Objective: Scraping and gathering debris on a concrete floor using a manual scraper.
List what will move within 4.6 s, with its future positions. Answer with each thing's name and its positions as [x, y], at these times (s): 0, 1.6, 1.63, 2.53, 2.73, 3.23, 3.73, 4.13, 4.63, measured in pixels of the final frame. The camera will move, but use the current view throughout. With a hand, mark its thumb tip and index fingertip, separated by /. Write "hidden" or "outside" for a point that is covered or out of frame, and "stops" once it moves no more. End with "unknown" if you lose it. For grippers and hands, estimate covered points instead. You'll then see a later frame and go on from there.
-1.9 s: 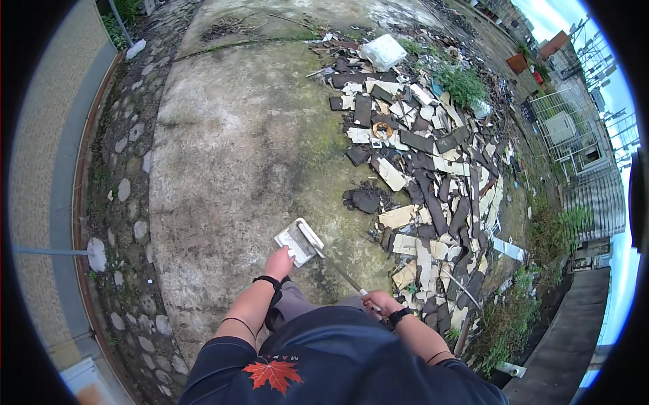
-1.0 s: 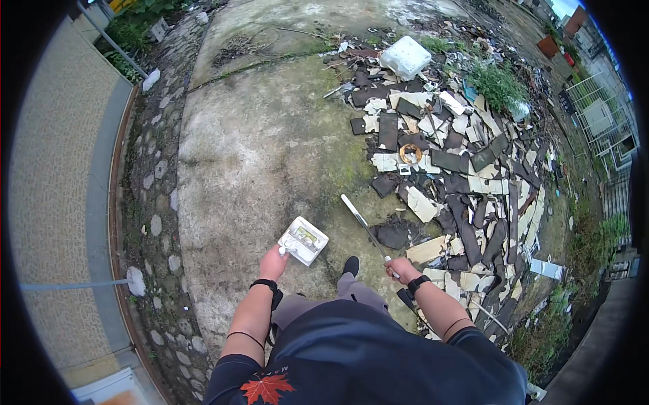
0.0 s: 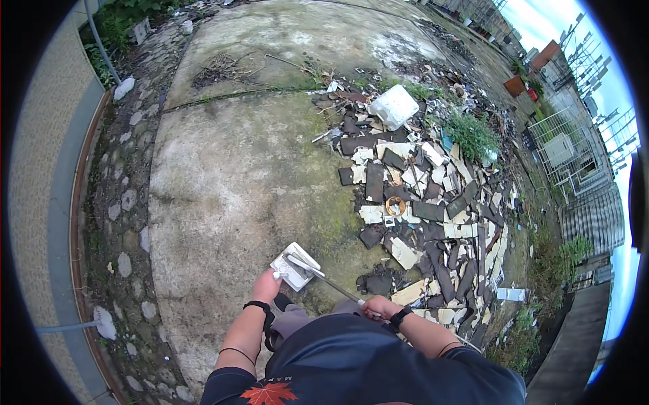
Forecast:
white long-handled dustpan: [295, 266] [286, 179] [284, 179] [274, 157] [282, 148] [273, 109] [246, 98] [249, 90] [266, 64]
white scraper broom with metal handle: [331, 283] [331, 193] [332, 192] [300, 156] [316, 146] [335, 130] [268, 105] [289, 85] [306, 64]
left hand: [281, 279]/[275, 276] [267, 179]/[261, 178] [264, 179]/[258, 178] [252, 162]/[248, 161] [259, 145]/[254, 145] [255, 112]/[250, 112] [243, 103]/[238, 105] [237, 94]/[233, 96] [253, 65]/[248, 67]
right hand: [360, 308]/[363, 311] [347, 209]/[352, 210] [348, 207]/[351, 209] [318, 171]/[321, 171] [341, 161]/[343, 162] [332, 145]/[333, 145] [286, 114]/[288, 114] [298, 94]/[299, 95] [311, 72]/[312, 72]

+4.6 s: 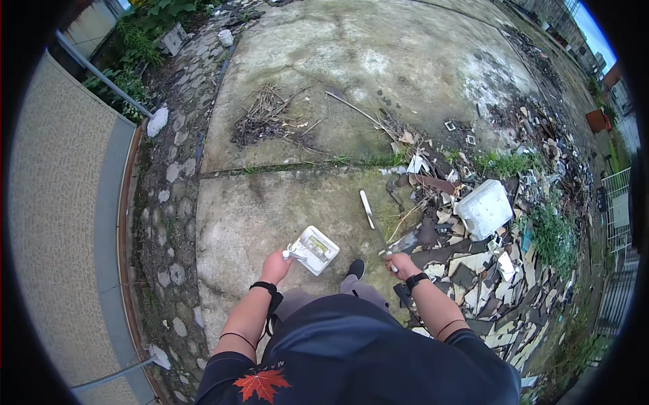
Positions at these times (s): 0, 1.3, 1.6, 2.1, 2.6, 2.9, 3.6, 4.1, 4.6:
white long-handled dustpan: [314, 250] [311, 149] [329, 135] [362, 88] [369, 55] [356, 44] [358, 28] [363, 14] [352, 10]
white scraper broom with metal handle: [379, 235] [341, 164] [374, 134] [408, 107] [399, 73] [393, 52] [406, 45] [399, 28] [366, 18]
left hand: [292, 258]/[285, 256] [295, 162]/[290, 161] [303, 131]/[298, 132] [332, 87]/[325, 89] [337, 56]/[332, 57] [331, 45]/[327, 46] [339, 23]/[335, 24] [348, 11]/[344, 13] [353, 12]/[350, 13]
right hand: [385, 258]/[387, 260] [356, 185]/[357, 188] [377, 149]/[377, 150] [410, 122]/[411, 123] [405, 85]/[406, 86] [396, 64]/[397, 64] [402, 51]/[402, 50] [398, 34]/[399, 33] [374, 21]/[376, 21]

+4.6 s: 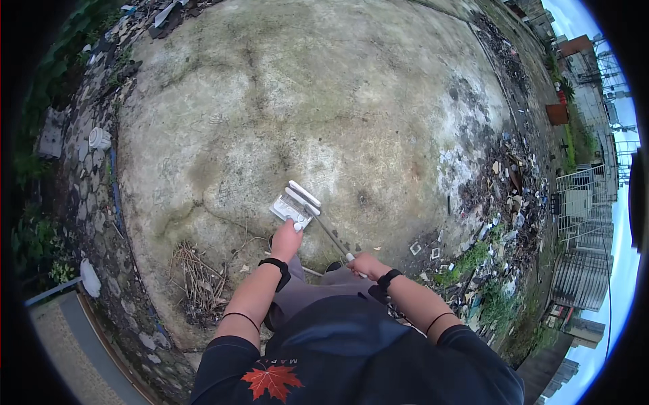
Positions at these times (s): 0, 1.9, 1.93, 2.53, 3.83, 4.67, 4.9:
white long-handled dustpan: [294, 208] [421, 110] [422, 110] [473, 114] [493, 114] [509, 110] [507, 101]
white scraper broom with metal handle: [328, 231] [455, 150] [458, 153] [481, 175] [496, 128] [511, 130] [514, 116]
left hand: [300, 229]/[293, 226] [406, 96]/[401, 93] [408, 95]/[403, 92] [467, 99]/[463, 95] [489, 99]/[486, 96] [505, 102]/[502, 100] [505, 96]/[502, 93]
right hand: [350, 266]/[353, 268] [454, 169]/[453, 170] [457, 170]/[456, 171] [469, 172]/[469, 171] [494, 136]/[494, 139] [510, 134]/[510, 136] [516, 125]/[517, 125]

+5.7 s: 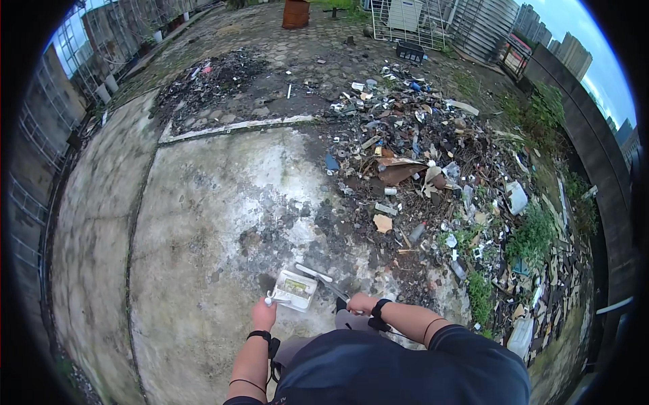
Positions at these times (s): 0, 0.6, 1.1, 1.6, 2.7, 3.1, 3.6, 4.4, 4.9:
white long-handled dustpan: [294, 291] [257, 220] [249, 199] [256, 163] [242, 132] [254, 114] [245, 106] [204, 120] [195, 121]
white scraper broom with metal handle: [333, 290] [317, 225] [288, 210] [300, 150] [260, 120] [279, 101] [282, 92] [224, 102] [221, 101]
left hand: [276, 303]/[268, 303] [248, 246]/[244, 247] [250, 212]/[246, 214] [242, 167]/[238, 170] [225, 142]/[222, 145] [229, 119]/[225, 124] [232, 113]/[228, 117] [198, 128]/[196, 132] [191, 127]/[189, 131]
right hand: [351, 310]/[353, 310] [337, 253]/[341, 256] [303, 228]/[306, 229] [321, 159]/[322, 158] [272, 121]/[273, 121] [287, 110]/[288, 112] [289, 98]/[292, 101] [241, 98]/[241, 97] [230, 104]/[231, 104]

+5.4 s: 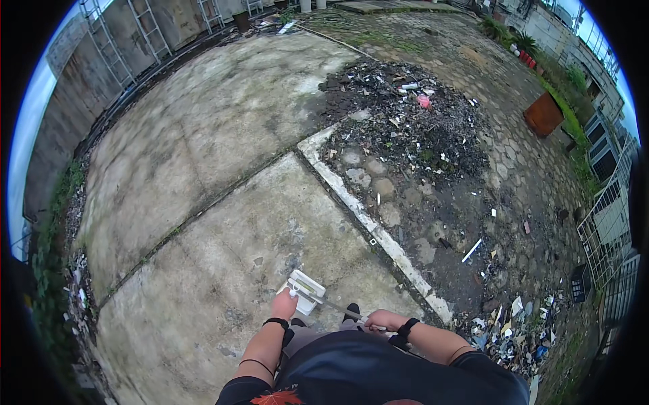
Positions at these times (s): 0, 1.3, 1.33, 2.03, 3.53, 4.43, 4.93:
white long-handled dustpan: [302, 292] [276, 217] [277, 215] [275, 187] [246, 174] [221, 168] [196, 179]
white scraper broom with metal handle: [337, 307] [309, 203] [312, 197] [294, 189] [277, 172] [274, 155] [231, 161]
left hand: [297, 296]/[291, 295] [259, 229]/[255, 229] [259, 226]/[254, 226] [258, 198]/[253, 200] [240, 185]/[237, 186] [216, 180]/[213, 182] [193, 188]/[192, 190]
right hand: [366, 325]/[368, 328] [327, 221]/[328, 222] [327, 217]/[328, 219] [315, 200]/[317, 202] [290, 184]/[294, 186] [285, 169]/[289, 169] [247, 152]/[249, 152]

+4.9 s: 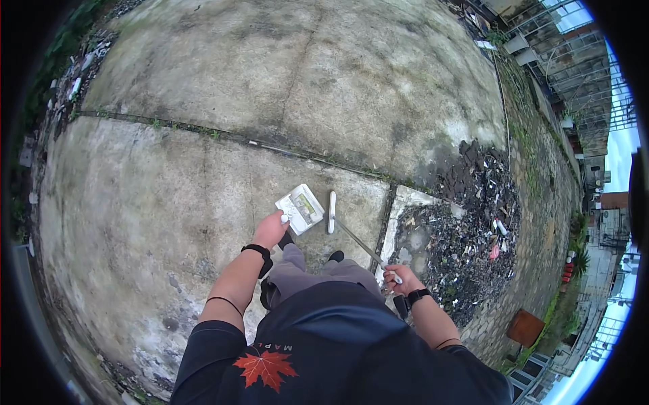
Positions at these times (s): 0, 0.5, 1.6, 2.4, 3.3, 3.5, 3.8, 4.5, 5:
white long-handled dustpan: [300, 209] [279, 179] [187, 166] [139, 153] [98, 167] [86, 179] [76, 190] [51, 178] [44, 182]
white scraper broom with metal handle: [359, 242] [369, 205] [240, 171] [191, 127] [132, 124] [130, 128] [136, 135] [75, 137] [58, 141]
left hand: [288, 223]/[282, 217] [262, 199]/[255, 196] [180, 180]/[177, 180] [132, 172]/[130, 173] [92, 182]/[93, 185] [84, 194]/[84, 196] [73, 203]/[74, 207] [49, 198]/[49, 203] [41, 204]/[42, 207]
right hand: [385, 267]/[386, 269] [365, 224]/[365, 228] [251, 191]/[253, 192] [200, 145]/[201, 146] [137, 130]/[138, 130] [133, 136]/[133, 134] [139, 147]/[140, 146] [76, 131]/[76, 130] [60, 144]/[61, 144]

